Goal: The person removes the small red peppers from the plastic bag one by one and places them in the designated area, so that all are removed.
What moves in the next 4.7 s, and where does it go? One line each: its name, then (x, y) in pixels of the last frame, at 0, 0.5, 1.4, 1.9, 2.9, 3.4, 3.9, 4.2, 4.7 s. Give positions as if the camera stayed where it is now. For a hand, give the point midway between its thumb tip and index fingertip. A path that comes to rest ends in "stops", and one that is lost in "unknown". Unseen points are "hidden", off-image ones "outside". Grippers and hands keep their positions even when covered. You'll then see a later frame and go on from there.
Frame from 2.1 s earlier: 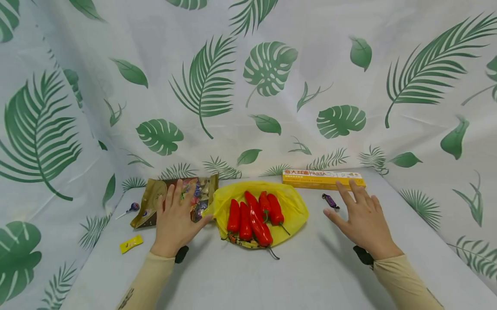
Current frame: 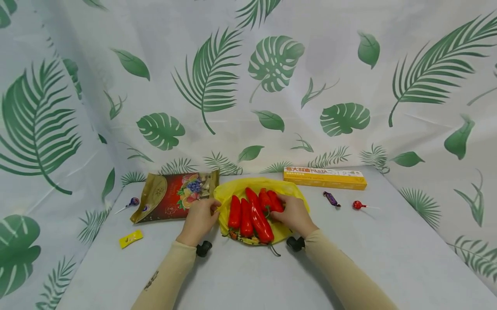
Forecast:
red chili pepper: (276, 203) (289, 207) (344, 231) (372, 239) (386, 244) stops
right hand: (282, 203) (296, 207) (350, 232) (377, 240) (369, 224) (320, 210) (282, 207) (274, 204) (277, 205)

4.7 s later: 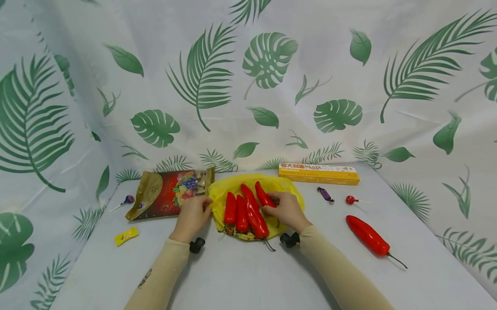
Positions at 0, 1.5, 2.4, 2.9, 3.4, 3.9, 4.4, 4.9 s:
red chili pepper: (264, 198) (354, 233) (360, 237) (365, 238) stops
red chili pepper: (257, 221) (257, 221) (257, 221) (257, 221) (257, 221) (257, 219) (259, 219) (280, 220)
right hand: (272, 201) (356, 237) (355, 235) (334, 227) (298, 221) (265, 218) (264, 218) (287, 224)

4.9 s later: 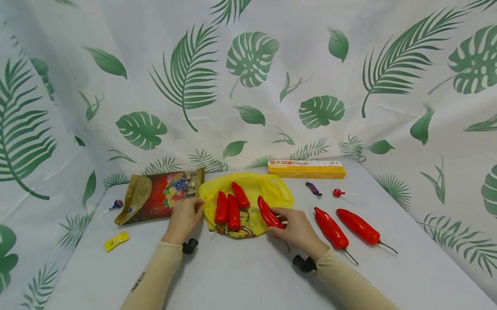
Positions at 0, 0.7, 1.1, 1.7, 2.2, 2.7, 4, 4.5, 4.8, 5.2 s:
red chili pepper: (269, 215) (310, 224) (324, 222) (327, 222) (336, 226) stops
red chili pepper: (241, 196) (241, 196) (241, 196) (241, 196) (241, 196) (241, 196) (245, 194) (273, 205) (293, 217) (309, 223)
right hand: (277, 219) (317, 229) (330, 228) (333, 227) (318, 216) (284, 207) (254, 197) (283, 209) (303, 221) (318, 228)

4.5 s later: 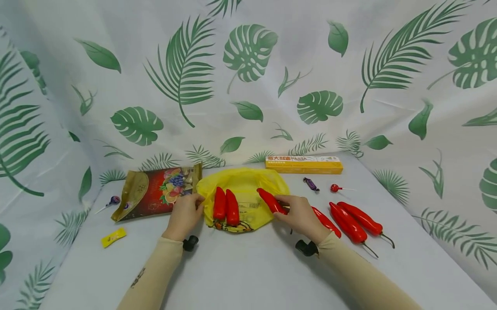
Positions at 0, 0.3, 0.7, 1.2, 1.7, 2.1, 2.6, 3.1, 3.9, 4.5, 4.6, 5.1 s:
red chili pepper: (271, 201) (292, 213) (308, 219) (315, 221) (311, 223) (319, 226) stops
red chili pepper: (232, 208) (232, 208) (232, 208) (232, 208) (232, 208) (232, 208) (232, 207) (230, 203) (252, 202) (286, 210) (294, 214) (309, 229)
right hand: (281, 205) (301, 217) (316, 223) (324, 225) (314, 218) (281, 210) (241, 209) (236, 205) (260, 204) (295, 213) (301, 218) (317, 233)

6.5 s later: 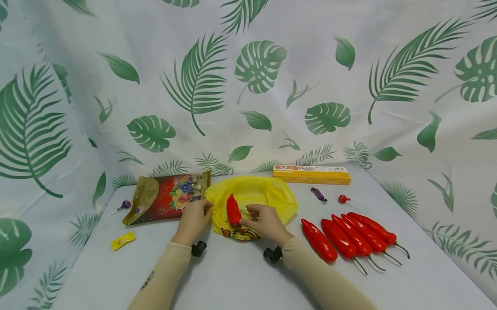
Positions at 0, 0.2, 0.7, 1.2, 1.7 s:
red chili pepper: (233, 211) (232, 207) (230, 207) (248, 213) (275, 225)
right hand: (251, 213) (240, 211) (239, 212) (258, 218) (284, 231)

